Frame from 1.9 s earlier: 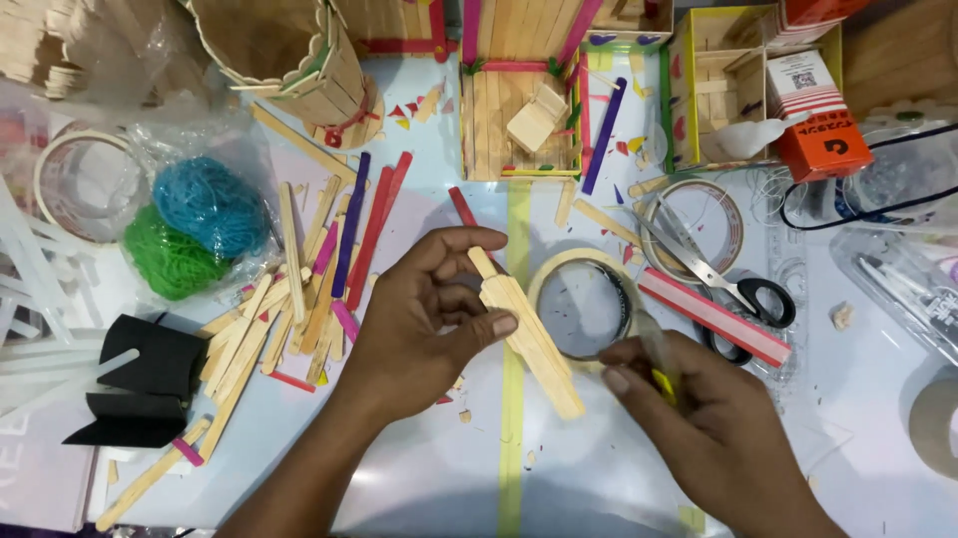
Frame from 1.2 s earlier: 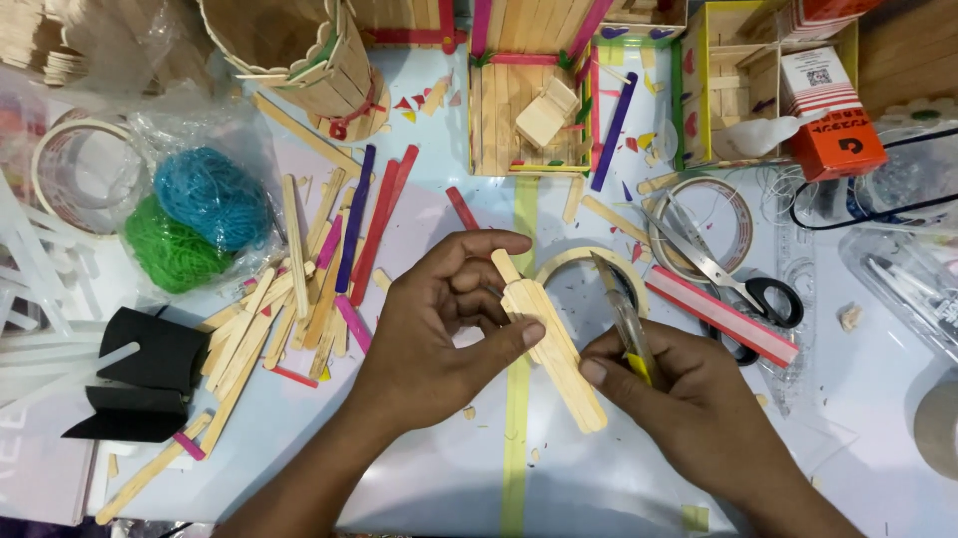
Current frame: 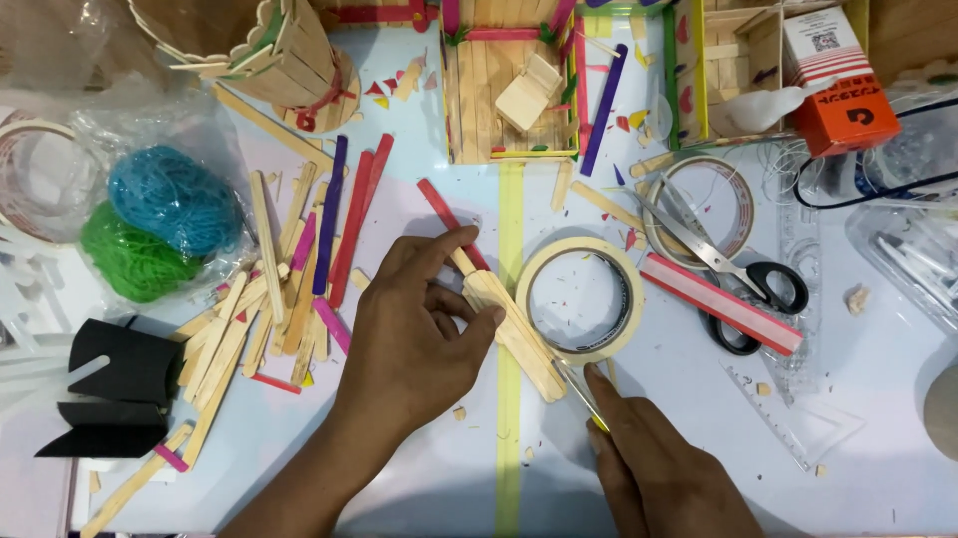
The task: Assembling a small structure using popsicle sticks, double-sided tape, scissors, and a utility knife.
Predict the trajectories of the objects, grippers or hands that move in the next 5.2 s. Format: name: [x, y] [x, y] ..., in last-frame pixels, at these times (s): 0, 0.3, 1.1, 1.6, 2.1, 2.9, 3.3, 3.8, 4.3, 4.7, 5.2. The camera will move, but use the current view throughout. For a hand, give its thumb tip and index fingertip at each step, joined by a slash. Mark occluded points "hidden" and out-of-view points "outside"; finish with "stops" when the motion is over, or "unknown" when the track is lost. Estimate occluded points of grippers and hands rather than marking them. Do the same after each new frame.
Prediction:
yellow utility knife: [591, 411] [587, 410] [589, 412] [586, 412] [586, 414] [594, 422] [596, 428] [601, 435] [605, 439] [621, 445] [588, 410]
right hand: [598, 442]/[588, 366] [595, 444]/[586, 369] [597, 446]/[586, 371] [599, 442]/[587, 373] [601, 447]/[589, 374] [609, 457]/[597, 381] [613, 461]/[601, 394] [619, 468]/[605, 400] [624, 469]/[608, 406] [644, 482]/[627, 412] [599, 447]/[589, 370]

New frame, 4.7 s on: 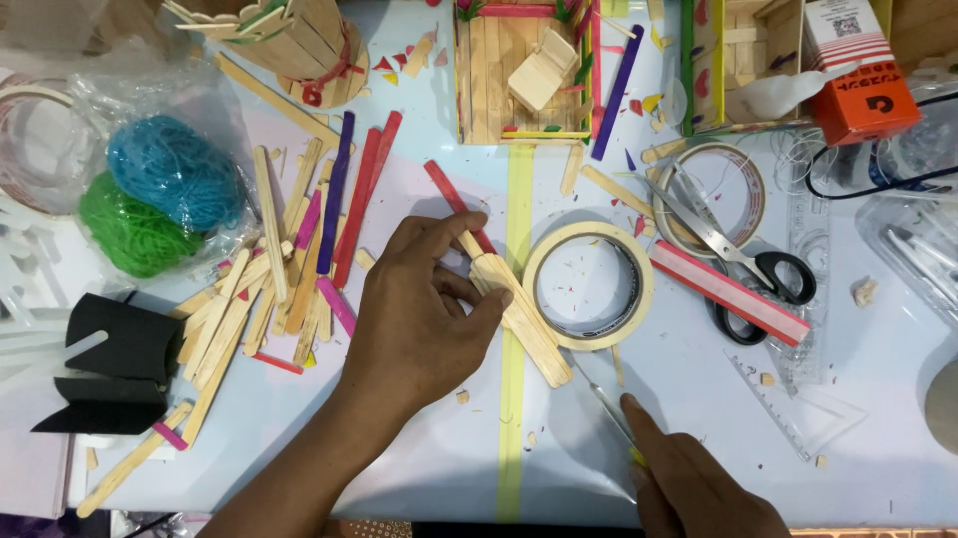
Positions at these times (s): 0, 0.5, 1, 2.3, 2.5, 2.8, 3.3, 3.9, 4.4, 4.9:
layered popsicle stick piece: [516, 311] [516, 312] [516, 313] [518, 313] [518, 311] [521, 326] [500, 349] [534, 331] [542, 309] [551, 305]
yellow utility knife: [626, 433] [594, 398] [592, 399] [614, 427] [638, 433] [644, 370] [644, 370] [642, 353] [642, 363] [668, 328]
left hand: [506, 292]/[488, 222] [505, 294]/[490, 223] [504, 296]/[489, 224] [505, 294]/[487, 223] [507, 294]/[493, 231] [503, 308]/[500, 246] [496, 334]/[502, 260] [526, 317]/[523, 243] [562, 333]/[560, 328] [565, 329]/[562, 313]
right hand: [647, 471]/[633, 401] [605, 435]/[596, 358] [602, 435]/[594, 360] [644, 462]/[622, 392] [654, 477]/[641, 389] [617, 387]/[611, 381] [584, 390]/[582, 377] [572, 373]/[575, 362] [573, 352]/[580, 352] [587, 354]/[577, 345]

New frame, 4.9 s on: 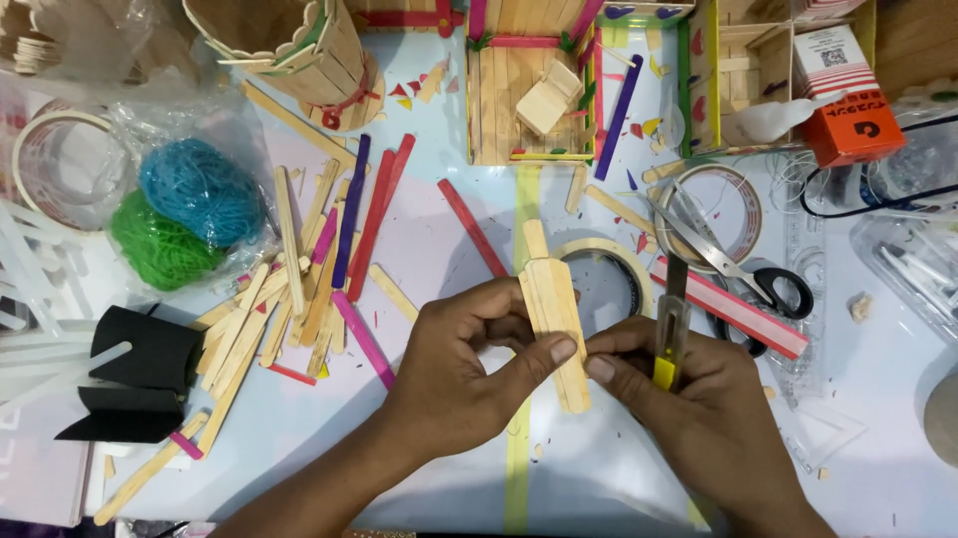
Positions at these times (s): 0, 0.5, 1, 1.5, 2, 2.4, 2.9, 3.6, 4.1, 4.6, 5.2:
layered popsicle stick piece: [557, 318] [508, 305] [506, 308] [497, 316] [499, 326] [503, 334] [505, 340] [509, 348] [508, 319] [532, 324] [535, 312]
yellow utility knife: [669, 341] [620, 376] [611, 365] [610, 367] [609, 366] [613, 368] [613, 368] [619, 366] [708, 365] [648, 320] [708, 310]
left hand: [571, 341]/[567, 326] [538, 316]/[522, 298] [542, 321]/[536, 309] [545, 320]/[544, 309] [547, 318]/[546, 307] [552, 324]/[548, 317] [553, 329]/[549, 319] [555, 332]/[551, 318] [541, 318]/[542, 316] [565, 333]/[563, 302] [559, 320]/[541, 242]
right hand: [591, 365]/[582, 357] [622, 398]/[600, 343] [615, 393]/[610, 327] [611, 392]/[616, 325] [612, 392]/[619, 326] [617, 392]/[623, 329] [617, 388]/[627, 330] [626, 388]/[632, 330] [656, 366]/[648, 342] [601, 341]/[597, 356] [650, 333]/[647, 328]

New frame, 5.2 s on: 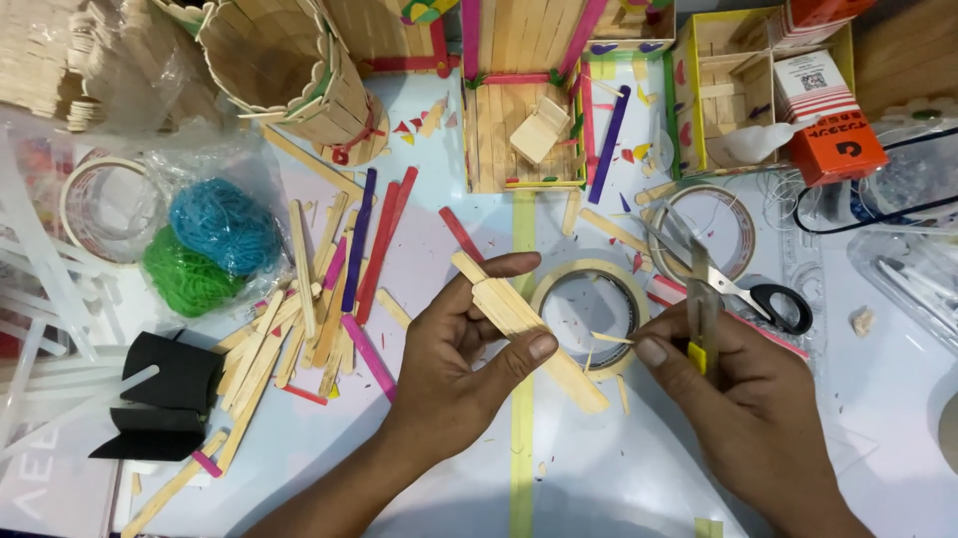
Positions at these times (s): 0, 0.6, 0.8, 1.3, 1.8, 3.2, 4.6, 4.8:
layered popsicle stick piece: [528, 330] [538, 336] [539, 339] [520, 322] [530, 329] [513, 317] [520, 302] [526, 292]
yellow utility knife: [700, 326] [661, 313] [655, 306] [720, 307] [631, 349] [590, 390] [598, 373] [604, 370]
thin wood sliver: [612, 339] [593, 361] [609, 363] [645, 360] hidden hidden hidden hidden
left hand: [551, 338]/[534, 264] [559, 348]/[545, 256] [564, 352]/[542, 248] [539, 335]/[501, 230] [550, 343]/[514, 239] [516, 327]/[515, 235] [521, 331]/[521, 241] [534, 349]/[553, 297]
right hand: [645, 349]/[643, 344] [623, 335]/[583, 358] [623, 330]/[600, 377] [658, 339]/[650, 346] [582, 375]/[584, 376] [594, 401]/[567, 360] [606, 375]/[580, 343] [610, 380]/[586, 342]

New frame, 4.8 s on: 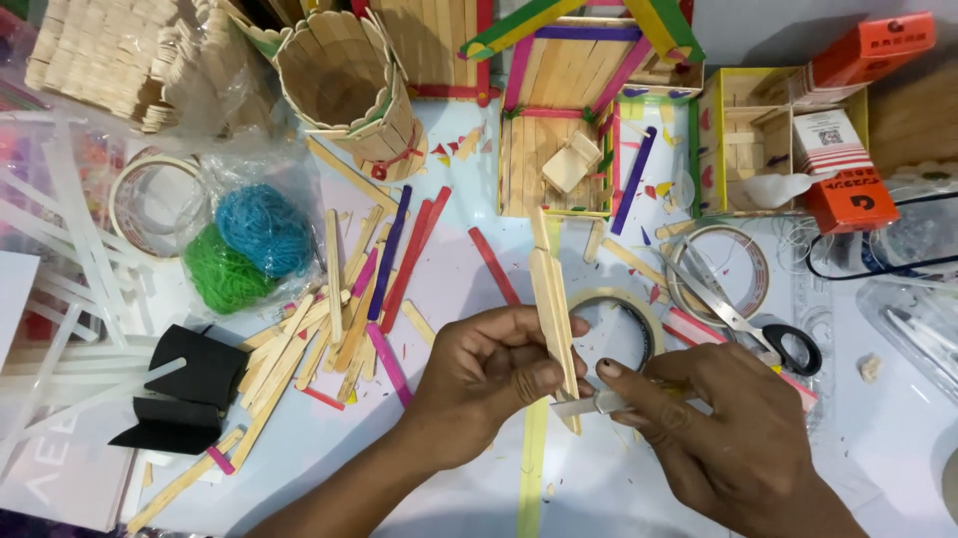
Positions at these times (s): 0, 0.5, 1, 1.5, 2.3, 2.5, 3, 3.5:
layered popsicle stick piece: [555, 318] [564, 321] [560, 320] [574, 333] [573, 327] [573, 327] [571, 329] [560, 317]
left hand: [562, 373]/[579, 324] [571, 375]/[588, 357] [571, 373]/[584, 357] [582, 389]/[598, 370] [577, 383]/[593, 365] [578, 383]/[594, 367] [581, 386]/[592, 372] [572, 372]/[585, 353]
right hand: [631, 409]/[611, 370] [614, 414]/[607, 370] [608, 409]/[607, 368] [617, 407]/[617, 362] [614, 419]/[606, 373] [614, 421]/[607, 372] [612, 405]/[615, 362] [619, 415]/[619, 370]

